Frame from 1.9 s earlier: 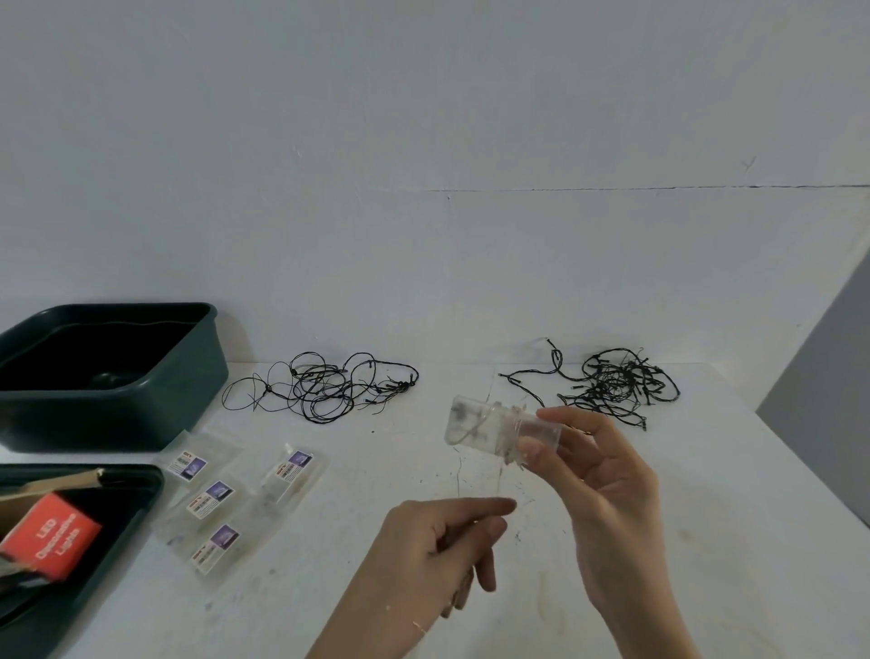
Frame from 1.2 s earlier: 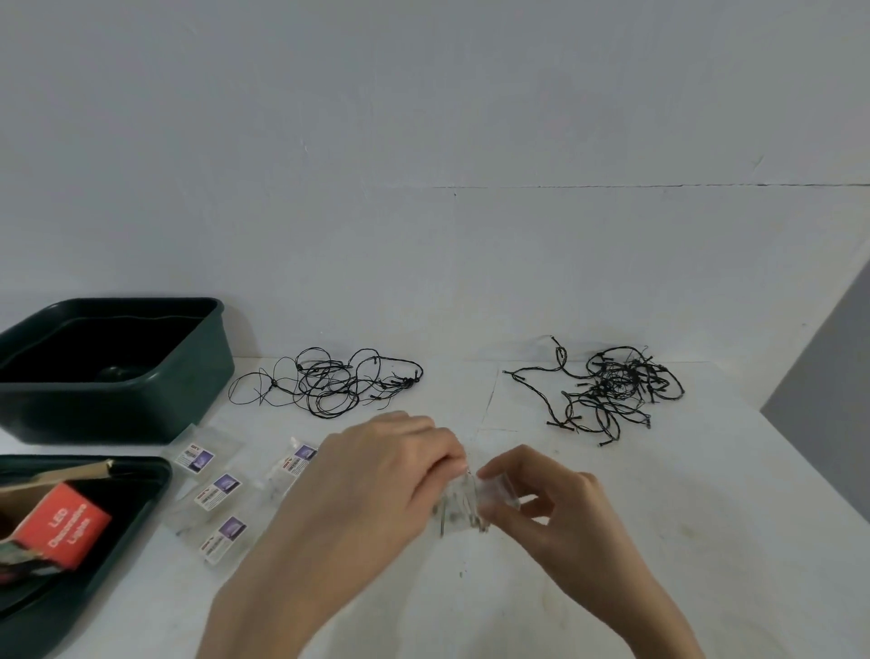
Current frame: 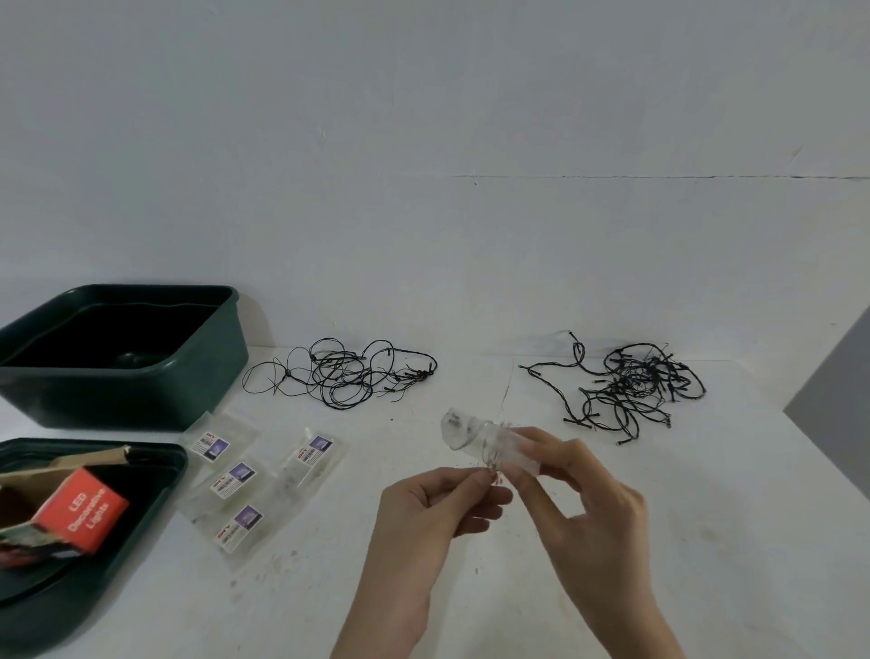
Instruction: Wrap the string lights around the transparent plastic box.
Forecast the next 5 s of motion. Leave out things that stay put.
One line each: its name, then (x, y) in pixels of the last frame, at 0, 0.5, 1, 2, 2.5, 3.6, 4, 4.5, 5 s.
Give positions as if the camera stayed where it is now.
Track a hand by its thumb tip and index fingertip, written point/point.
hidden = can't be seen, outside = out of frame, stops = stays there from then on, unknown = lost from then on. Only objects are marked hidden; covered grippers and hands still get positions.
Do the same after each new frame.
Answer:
clear plastic battery box wrapped with wire string lights: (489, 440) (462, 436) (414, 472) (388, 461) (420, 392) (515, 459) (548, 416) (520, 437) (532, 433)
clear plastic bag with purple label: (216, 442) (216, 442) (216, 442) (282, 419) (321, 406) (413, 426) (465, 437) (462, 433) (467, 440)
left hand: (489, 476)/(508, 483) (468, 440)/(492, 444) (419, 475)/(420, 474) (259, 431)/(234, 407) (365, 444)/(303, 372) unknown
right hand: (503, 459)/(516, 447) (503, 484)/(484, 473) (419, 478)/(406, 477) (385, 464)/(380, 470) (435, 398)/(412, 405) (539, 480)/(497, 445) (564, 446)/(540, 403) (526, 464)/(517, 427) (530, 459)/(527, 424)

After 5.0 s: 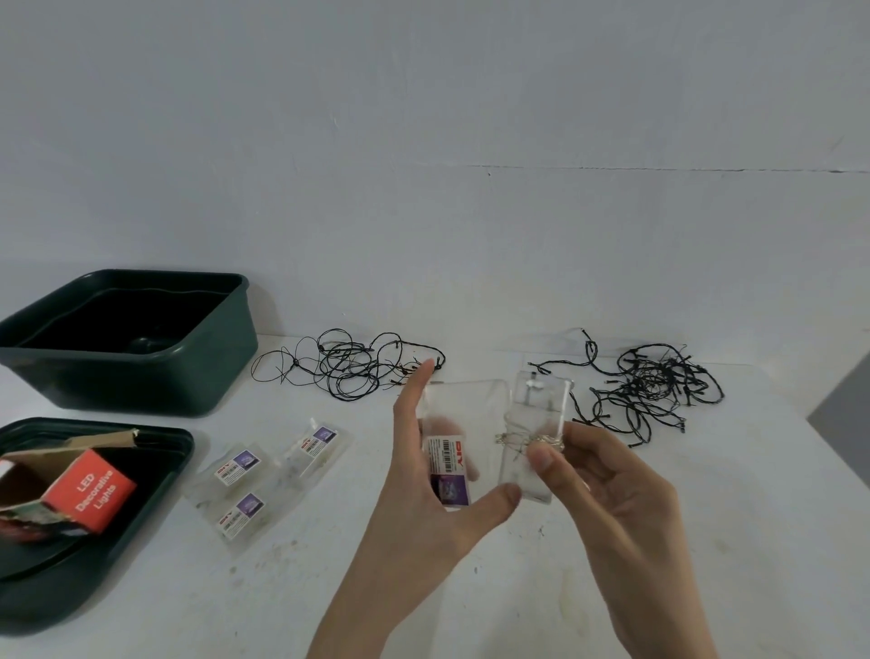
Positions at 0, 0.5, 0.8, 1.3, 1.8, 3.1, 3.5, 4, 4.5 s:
clear plastic battery box wrapped with wire string lights: (534, 436) (519, 443) (519, 446) (486, 441) (476, 451) (473, 452) (463, 451) (442, 444) (432, 445)
clear plastic bag with purple label: (462, 443) (467, 437) (478, 438) (464, 442) (458, 452) (456, 452) (456, 452) (438, 445) (429, 445)
left hand: (529, 494)/(449, 357) (530, 487)/(455, 344) (504, 487)/(473, 352) (510, 468)/(439, 347) (496, 468)/(440, 362) (439, 412)/(440, 369) (453, 422)/(449, 372) (442, 410)/(448, 391) (430, 411)/(438, 386)
right hand: (530, 464)/(530, 426) (517, 473)/(518, 447) (509, 464)/(515, 444) (507, 459)/(485, 417) (499, 467)/(489, 429) (499, 466)/(492, 439) (505, 483)/(482, 436) (476, 485)/(445, 441) (493, 474)/(477, 429)

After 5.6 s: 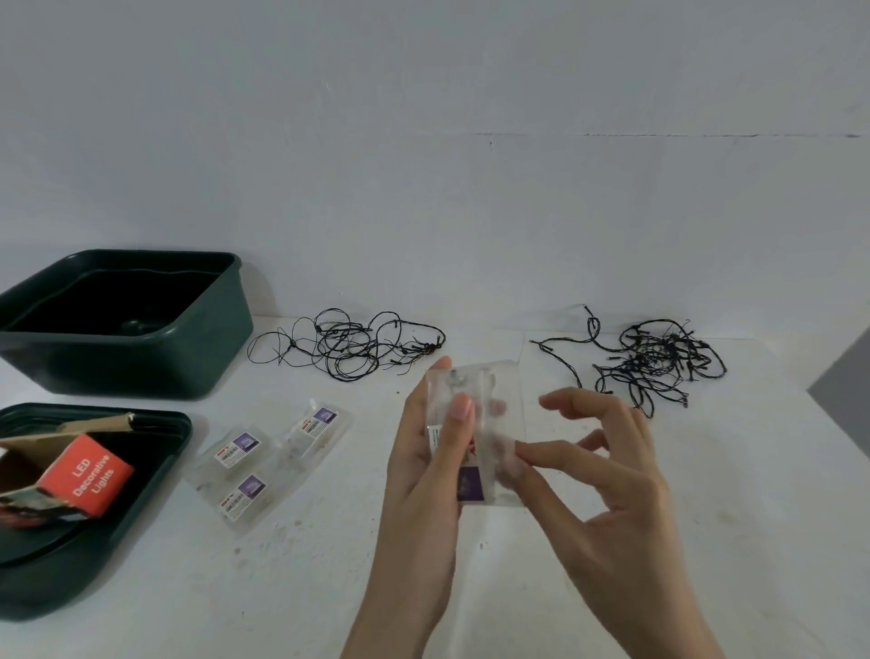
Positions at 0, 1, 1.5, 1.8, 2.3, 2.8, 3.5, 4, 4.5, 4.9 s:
clear plastic battery box wrapped with wire string lights: (464, 433) (467, 428) (466, 430) (461, 432) (450, 436) (460, 434) (439, 431) (438, 421) (457, 427) (494, 447)
clear plastic bag with purple label: (473, 433) (479, 427) (477, 429) (471, 431) (467, 433) (468, 433) (449, 431) (442, 420) (459, 424) (495, 442)
left hand: (471, 406)/(474, 355) (478, 399)/(460, 351) (480, 402)/(462, 348) (474, 405)/(460, 350) (468, 410)/(446, 351) (491, 400)/(451, 347) (446, 404)/(440, 357) (432, 393)/(430, 349) (466, 405)/(428, 376) (513, 499)/(487, 366)
right hand: (507, 457)/(489, 449) (548, 446)/(549, 432) (535, 449)/(527, 398) (525, 454)/(516, 403) (513, 450)/(522, 396) (540, 443)/(523, 414) (499, 464)/(492, 405) (475, 455)/(462, 389) (448, 479)/(484, 376) (510, 491)/(500, 389)

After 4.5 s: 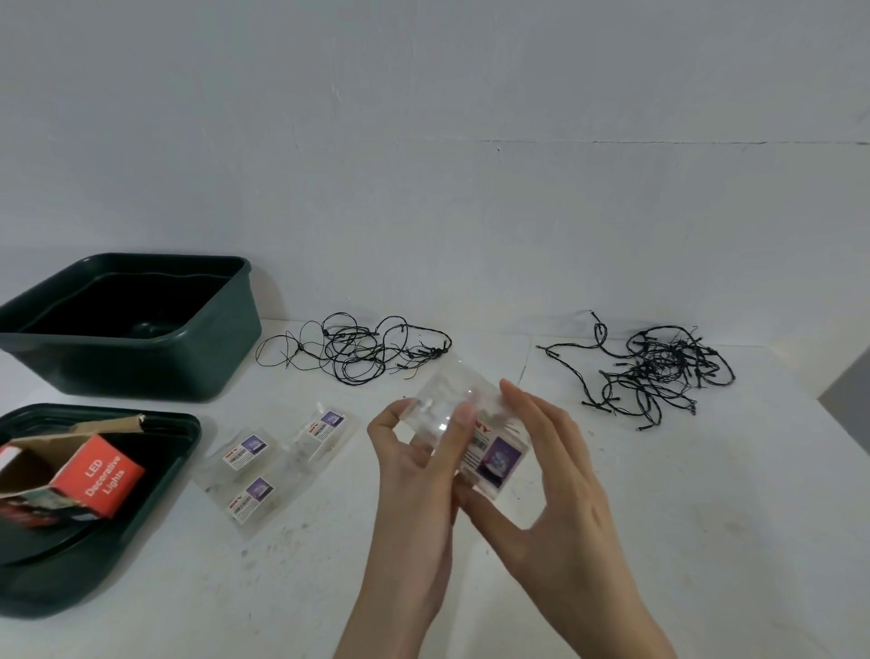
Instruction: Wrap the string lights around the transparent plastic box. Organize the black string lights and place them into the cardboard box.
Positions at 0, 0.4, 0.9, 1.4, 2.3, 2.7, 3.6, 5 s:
clear plastic battery box wrapped with wire string lights: (465, 432) (505, 454) (499, 468) (381, 484) (341, 456) stops
clear plastic bag with purple label: (466, 429) (506, 450) (499, 466) (384, 481) (343, 453) stops
thin black knotted string lights: (355, 348) (355, 348) (355, 348) (355, 348) (355, 348) (355, 348) (360, 349) outside
left hand: (474, 411)/(436, 381) (521, 505)/(495, 373) (507, 523)/(474, 425) (406, 505)/(378, 450) (401, 478)/(380, 449) (449, 493)/(446, 462) (447, 492)/(445, 471) outside
right hand: (455, 485)/(492, 382) (517, 498)/(508, 395) (522, 512)/(526, 431) (405, 509)/(418, 413) (414, 473)/(425, 445) (506, 464)/(488, 453) (460, 368)/(457, 367) outside

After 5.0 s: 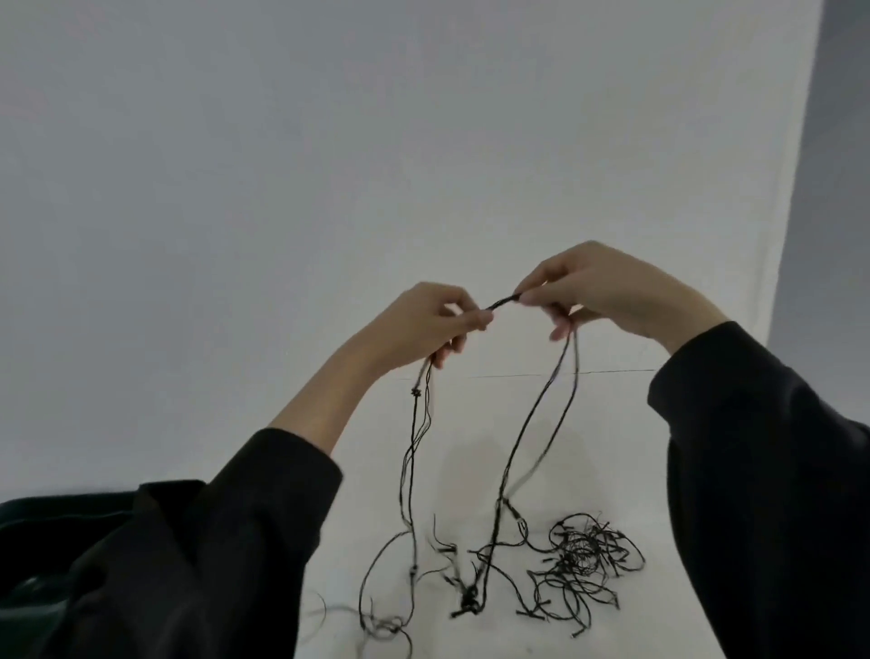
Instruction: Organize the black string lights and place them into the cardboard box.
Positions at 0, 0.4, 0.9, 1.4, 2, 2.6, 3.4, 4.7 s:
thin black knotted string lights: (500, 303) (464, 336) (490, 241) (489, 236) (476, 252) (483, 330) (517, 437) (505, 431)
left hand: (493, 311)/(483, 332) (434, 287)/(438, 306) (420, 292)/(414, 318) (491, 233)/(481, 229) (471, 244)/(475, 262) (456, 292)/(462, 308) (430, 450)/(433, 468) (423, 456)/(425, 477)
right hand: (526, 304)/(516, 302) (568, 268)/(562, 268) (595, 175)/(588, 189) (496, 235)/(497, 267) (478, 265)/(476, 299) (509, 326)/(524, 277) (609, 408)/(598, 425) (594, 392)/(578, 403)

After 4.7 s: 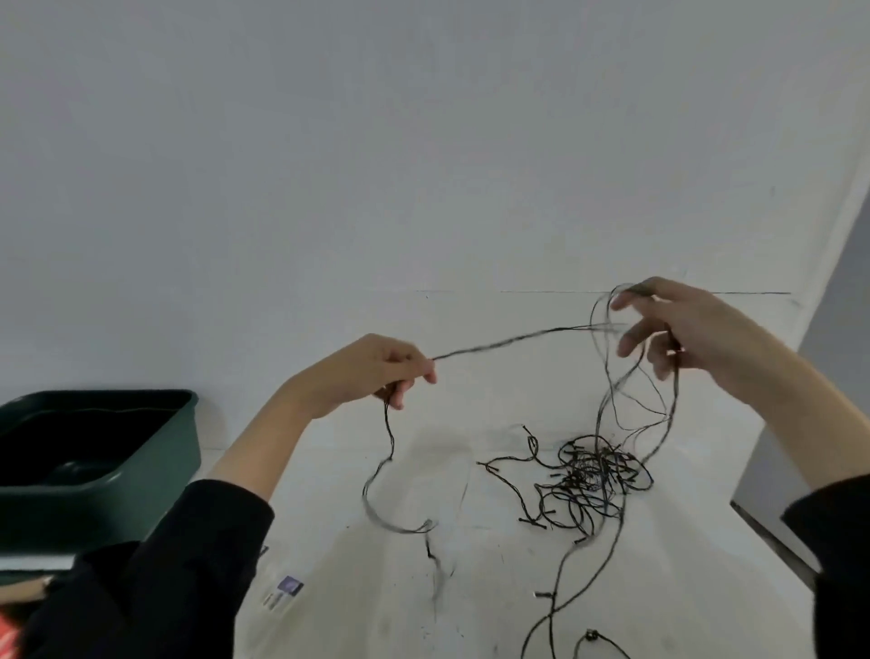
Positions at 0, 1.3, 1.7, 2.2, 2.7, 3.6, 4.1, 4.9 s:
thin black knotted string lights: (530, 336) (514, 317) (502, 327) (465, 342) (489, 341) (504, 315) (442, 262) (475, 172)
left hand: (434, 364)/(435, 385) (470, 322)/(483, 331) (392, 344)/(395, 362) (436, 295)/(444, 307) (459, 294)/(465, 298) (494, 293)/(486, 317) (251, 205)/(259, 212) (441, 191)/(453, 217)
right hand: (635, 303)/(615, 314) (546, 282)/(528, 306) (621, 283)/(601, 302) (509, 167)/(478, 208) (478, 249)/(473, 284) (492, 353)/(463, 284) (580, 325)/(576, 331) (517, 168)/(497, 181)

